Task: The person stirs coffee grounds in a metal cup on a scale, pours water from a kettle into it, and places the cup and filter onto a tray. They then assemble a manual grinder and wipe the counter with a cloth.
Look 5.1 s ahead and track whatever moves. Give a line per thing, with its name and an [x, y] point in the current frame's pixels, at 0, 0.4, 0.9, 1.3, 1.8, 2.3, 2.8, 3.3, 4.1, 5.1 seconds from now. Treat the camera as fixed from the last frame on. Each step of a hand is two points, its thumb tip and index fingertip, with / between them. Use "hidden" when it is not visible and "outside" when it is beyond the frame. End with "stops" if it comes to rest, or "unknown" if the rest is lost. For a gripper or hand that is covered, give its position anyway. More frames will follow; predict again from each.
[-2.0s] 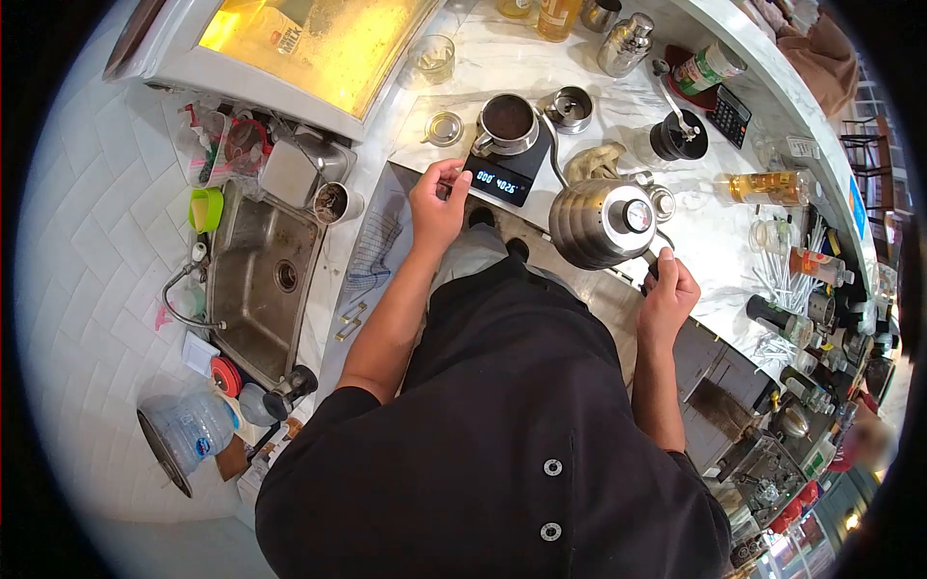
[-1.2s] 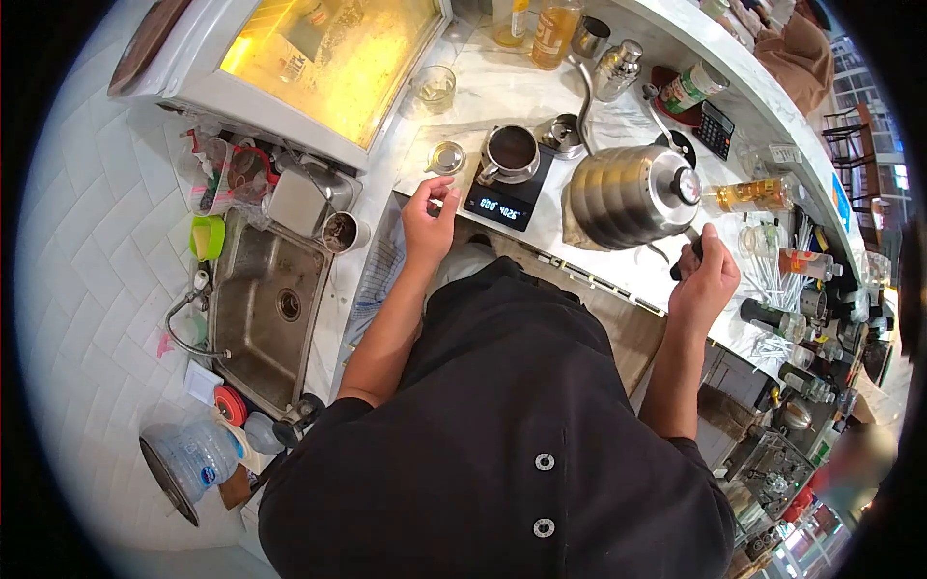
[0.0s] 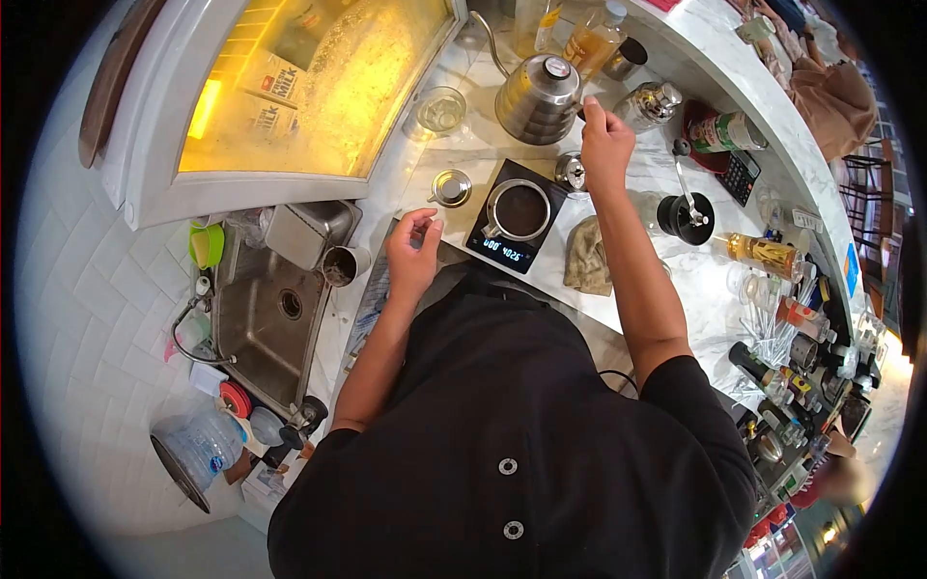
round steel filter lid: [452, 187] [452, 187] [452, 187] [452, 187] [453, 186] [458, 188] [453, 204] [453, 204] [448, 228] [513, 209]
left hand: [438, 224]/[434, 214] [437, 219]/[432, 208] [432, 211]/[421, 195] [433, 207]/[428, 190] [437, 204]/[430, 176] [458, 208]/[448, 170] [440, 233]/[419, 224] [431, 214]/[430, 238] [439, 240]/[441, 247] [480, 225]/[487, 219]
right hand: [588, 99]/[588, 132] [573, 94]/[573, 128] [559, 90]/[559, 120] [559, 95]/[560, 124] [591, 113]/[592, 118] [613, 200]/[609, 200] [601, 231]/[598, 232] [591, 237]/[588, 238] [599, 262]/[595, 261] [598, 254]/[595, 253]

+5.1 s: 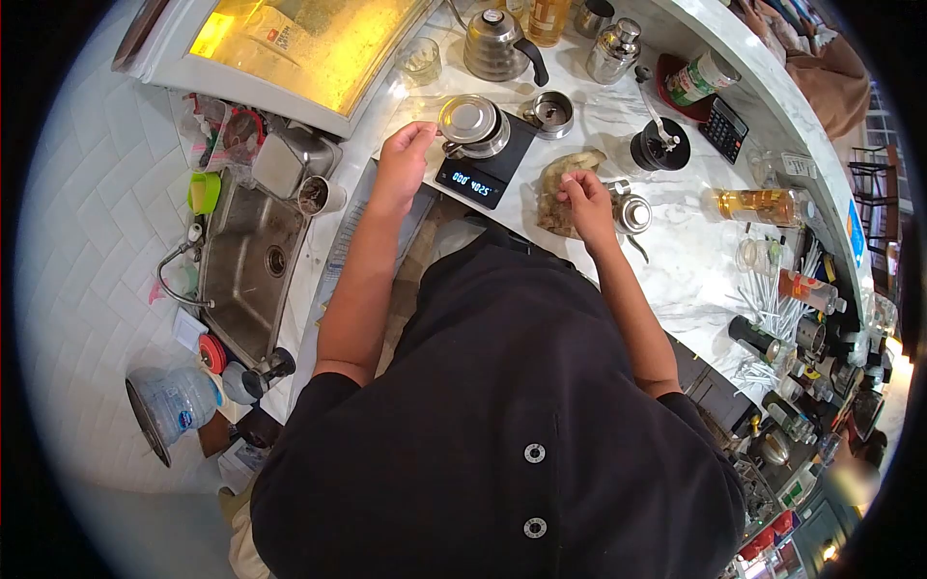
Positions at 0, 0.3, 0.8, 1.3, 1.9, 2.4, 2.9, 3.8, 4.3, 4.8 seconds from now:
open steel filter cup with flat base: [552, 113] [552, 113] [552, 113] [552, 113] [550, 110] [569, 109] [513, 22] hidden hidden hidden
left hand: [432, 127]/[442, 127] [444, 122]/[452, 128] [445, 121]/[436, 128] [449, 122]/[439, 125] [410, 172]/[376, 156] [427, 168]/[399, 149] [385, 150]/[374, 136] [94, 77]/[92, 75] [102, 72]/[100, 71] [102, 90]/[97, 91]
right hand: [564, 177]/[563, 180] [567, 171]/[564, 175] [562, 160]/[561, 164] [559, 159]/[564, 160] [545, 127]/[557, 81] [560, 124]/[580, 81] [501, 43]/outside unknown

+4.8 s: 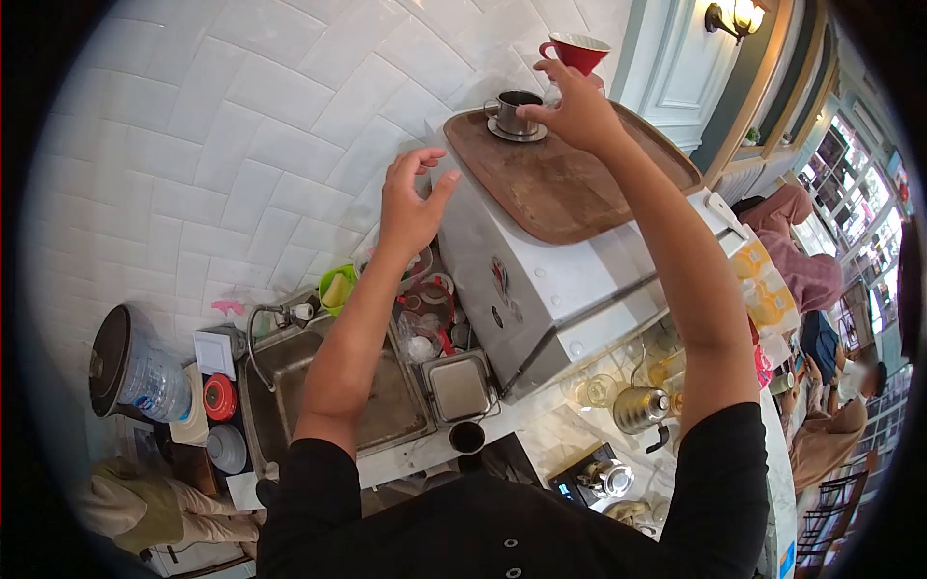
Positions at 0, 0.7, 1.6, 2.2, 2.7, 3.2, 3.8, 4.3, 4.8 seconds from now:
small steel teapot: [643, 545] [643, 545] [643, 545] [652, 546] [707, 478] [677, 210] [514, 121] [486, 113] [491, 115]
left hand: [454, 175]/[441, 155] [605, 521]/[609, 498] [609, 554]/[614, 544] [605, 553]/[609, 544] [595, 541]/[598, 524] [498, 376]/[496, 345] [454, 177]/[445, 164] [472, 139]/[458, 123] [489, 141]/[463, 113]
right hand: [524, 112]/[541, 67] [742, 470]/[762, 438] [632, 554]/[667, 544] [646, 560]/[674, 548] [701, 507]/[738, 475] [684, 236]/[699, 174] [510, 130]/[522, 77] [472, 116]/[500, 79] [529, 102]/[542, 89]

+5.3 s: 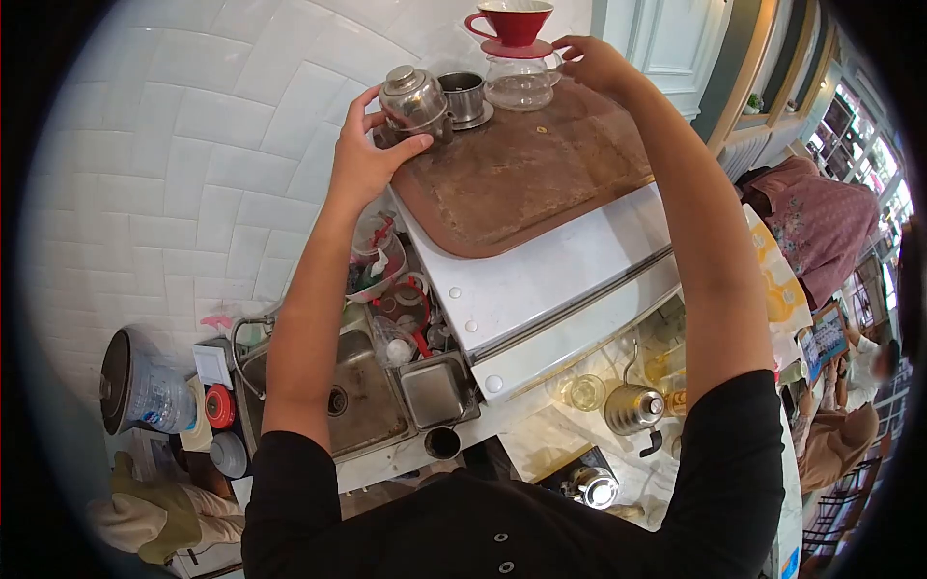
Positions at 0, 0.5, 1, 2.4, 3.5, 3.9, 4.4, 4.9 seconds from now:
open steel filter cup with flat base: [463, 98] [463, 98] [463, 98] [496, 95] [516, 88] stops
small steel teapot: [414, 106] [407, 107] [409, 109] [414, 114] [453, 90] stops
glass server with red dripper: [517, 56] [528, 55] [566, 55] [583, 73] stops
left hand: [430, 139]/[380, 90] [424, 134]/[380, 88] [422, 137]/[385, 89] [425, 141]/[386, 93] [438, 121]/[392, 77] [406, 265]/[370, 210] [525, 510]/[518, 491] [576, 564]/[585, 551]
right hand: [561, 60]/[553, 40] [569, 55]/[562, 50] [602, 58]/[596, 51] [507, 90]/[510, 86] [553, 78]/[551, 60] [618, 160]/[615, 142] [692, 453]/[689, 433] [643, 556]/[643, 551]

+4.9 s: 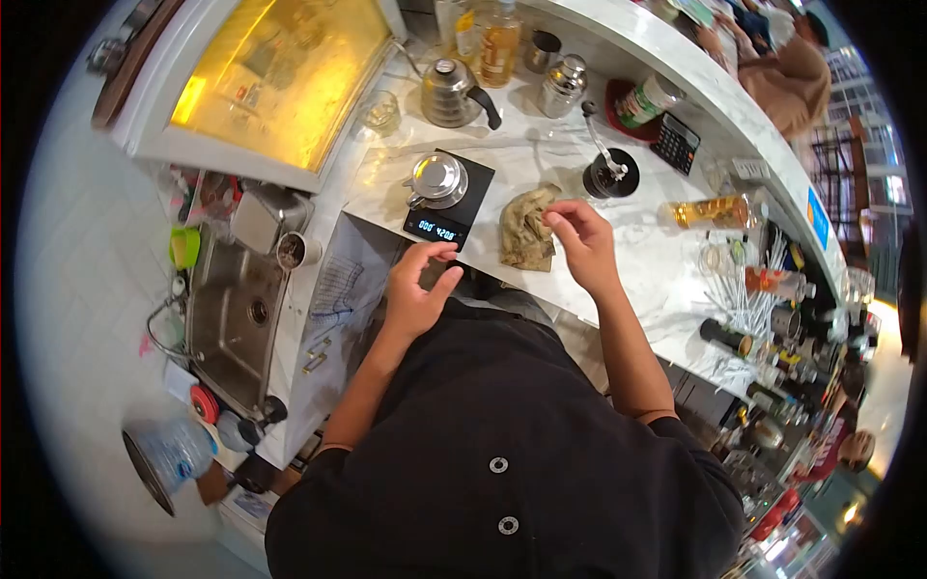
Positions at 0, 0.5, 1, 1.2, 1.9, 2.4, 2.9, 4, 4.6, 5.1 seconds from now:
black manual coffee grinder with glass jar: [610, 175] [610, 175] [600, 177] [600, 178] [466, 125] hidden hidden hidden hidden hidden
left hand: [457, 272]/[451, 248] [525, 253]/[525, 235] [558, 212]/[543, 186] [605, 205]/[586, 150] [508, 190]/[409, 93] unknown
right hand: [550, 219]/[547, 213] [594, 204]/[648, 176] [585, 204]/[607, 168] [586, 204]/[606, 170] [484, 197]/[479, 92] [81, 245]/[60, 147] unknown

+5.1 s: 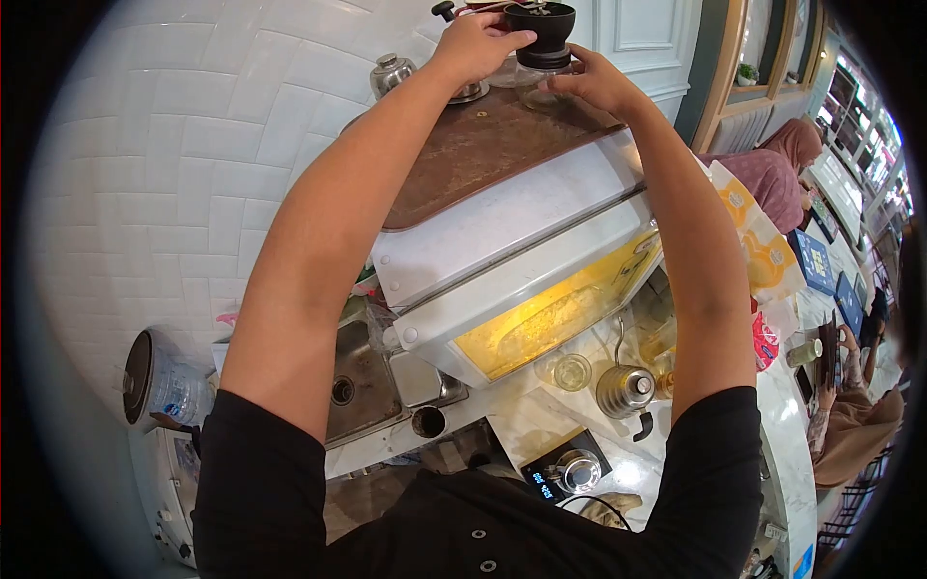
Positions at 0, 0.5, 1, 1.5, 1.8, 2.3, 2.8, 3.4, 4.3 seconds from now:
black manual coffee grinder with glass jar: [542, 51] [541, 54] [500, 99] hidden hidden hidden hidden hidden hidden
olive-brown cloth: [611, 511] [611, 511] [611, 511] [611, 511] [611, 511] [611, 511] [623, 509] [573, 519] [546, 540]
left hand: [535, 42]/[518, 30] [486, 67]/[477, 48] [270, 338]/[276, 298] [400, 487]/[408, 469] [450, 507]/[460, 490] [544, 551]/[556, 535] [531, 534]/[541, 521] [507, 482]/[511, 472] [517, 457]/[521, 448]
right hand: [546, 90]/[549, 56] [542, 89]/[553, 55] [575, 138]/[595, 103] [550, 487]/[561, 454] [575, 532]/[581, 514] [623, 550]/[637, 540] [615, 521]/[635, 511] [563, 536]/[568, 523] [547, 557]/[557, 545]

